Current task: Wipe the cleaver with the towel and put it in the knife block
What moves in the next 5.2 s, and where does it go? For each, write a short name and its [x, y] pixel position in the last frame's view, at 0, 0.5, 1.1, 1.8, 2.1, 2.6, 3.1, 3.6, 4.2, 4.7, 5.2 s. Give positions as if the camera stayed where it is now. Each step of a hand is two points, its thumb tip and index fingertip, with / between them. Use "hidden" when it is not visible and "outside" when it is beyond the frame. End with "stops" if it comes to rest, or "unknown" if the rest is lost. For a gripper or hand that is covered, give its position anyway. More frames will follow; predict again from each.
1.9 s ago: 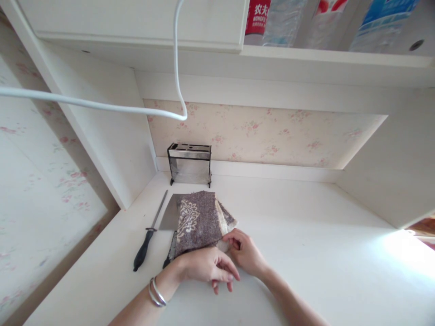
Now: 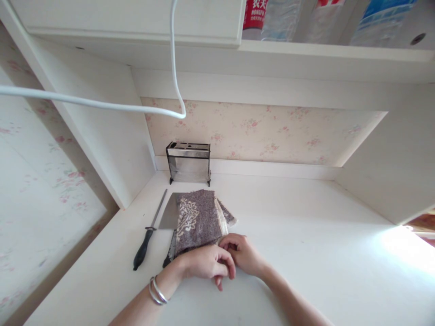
metal knife block with black frame: [189, 164] [189, 164] [189, 164] [195, 163] [219, 158] [240, 166] stops
brown patterned towel: [201, 221] [201, 221] [201, 221] [201, 221] [201, 221] [201, 221] [201, 221] [203, 225] [223, 219] [252, 224] [261, 231]
cleaver with black handle: [170, 219] [170, 219] [170, 219] [170, 219] [170, 219] [170, 219] [170, 219] [170, 219] [174, 219] [178, 215] [228, 197]
left hand: [224, 275]/[233, 279] [227, 275]/[233, 279] [173, 168]/[168, 162] [178, 176]/[178, 153] [202, 174]/[200, 149] [223, 178]/[222, 156] [219, 175]/[216, 157] [175, 197]/[176, 196] [179, 248]/[168, 252] [183, 238]/[179, 244] [223, 247]/[223, 236]
right hand: [232, 254]/[219, 253] [231, 254]/[220, 252] [217, 189]/[219, 177] [208, 169]/[211, 155] [235, 167]/[236, 152] [259, 175]/[256, 160] [260, 175]/[258, 158] [207, 240]/[198, 211] [231, 228]/[228, 218] [261, 212]/[250, 212] [270, 209]/[258, 207]

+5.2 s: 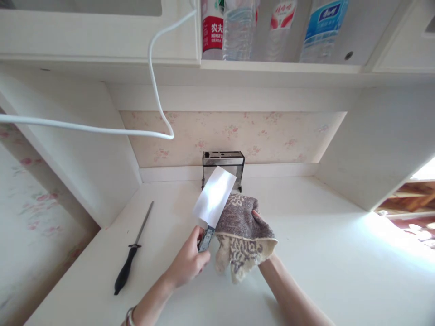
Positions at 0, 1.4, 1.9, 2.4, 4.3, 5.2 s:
brown patterned towel: [243, 234] hidden [224, 238] [228, 229] [218, 240] [226, 234]
cleaver with black handle: [213, 204] [218, 212] [225, 207] hidden [226, 205] [227, 204]
left hand: [207, 256]/[207, 244] [214, 266]/[214, 253] [227, 268]/[233, 258] unknown

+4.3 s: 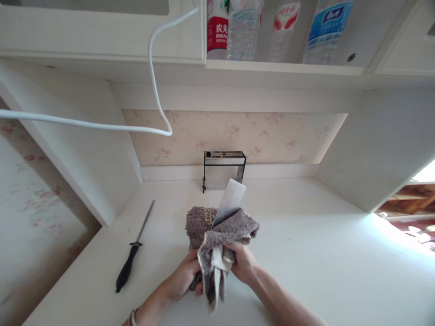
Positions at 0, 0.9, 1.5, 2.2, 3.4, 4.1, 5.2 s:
brown patterned towel: [219, 239] [227, 234] [237, 226] [272, 212] [233, 224] [280, 210] [234, 227]
cleaver with black handle: [228, 205] [228, 204] [219, 235] [225, 241] [243, 202] [208, 205] [227, 205]
left hand: [212, 258]/[215, 265] [212, 243]/[210, 252] [213, 258]/[212, 260] [210, 258]/[207, 262] [212, 261]/[221, 257] [196, 241]/[196, 234] [206, 243]/[204, 257]
right hand: [223, 241]/[223, 238] [227, 235]/[228, 225] [237, 224]/[239, 217] [274, 205]/[271, 201] [234, 218]/[233, 214] [295, 208]/[287, 200] [228, 230]/[229, 221]

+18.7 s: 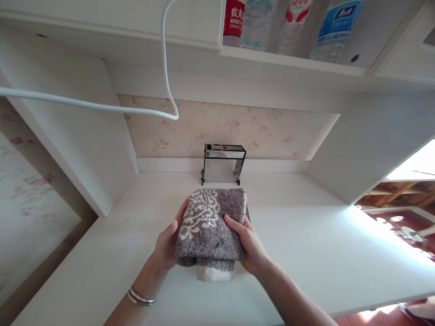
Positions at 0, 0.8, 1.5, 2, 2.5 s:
brown patterned towel: [212, 230] [289, 218] stops
cleaver with black handle: hidden [245, 220] [243, 220] [255, 202] [269, 164]
left hand: [181, 219]/[195, 203] [206, 221]/[209, 222] [210, 226]/[211, 231] stops
right hand: [228, 217]/[226, 212] [297, 212]/[302, 204] [263, 249]/[249, 246] [267, 212]/[266, 209] [291, 152]/[290, 155]

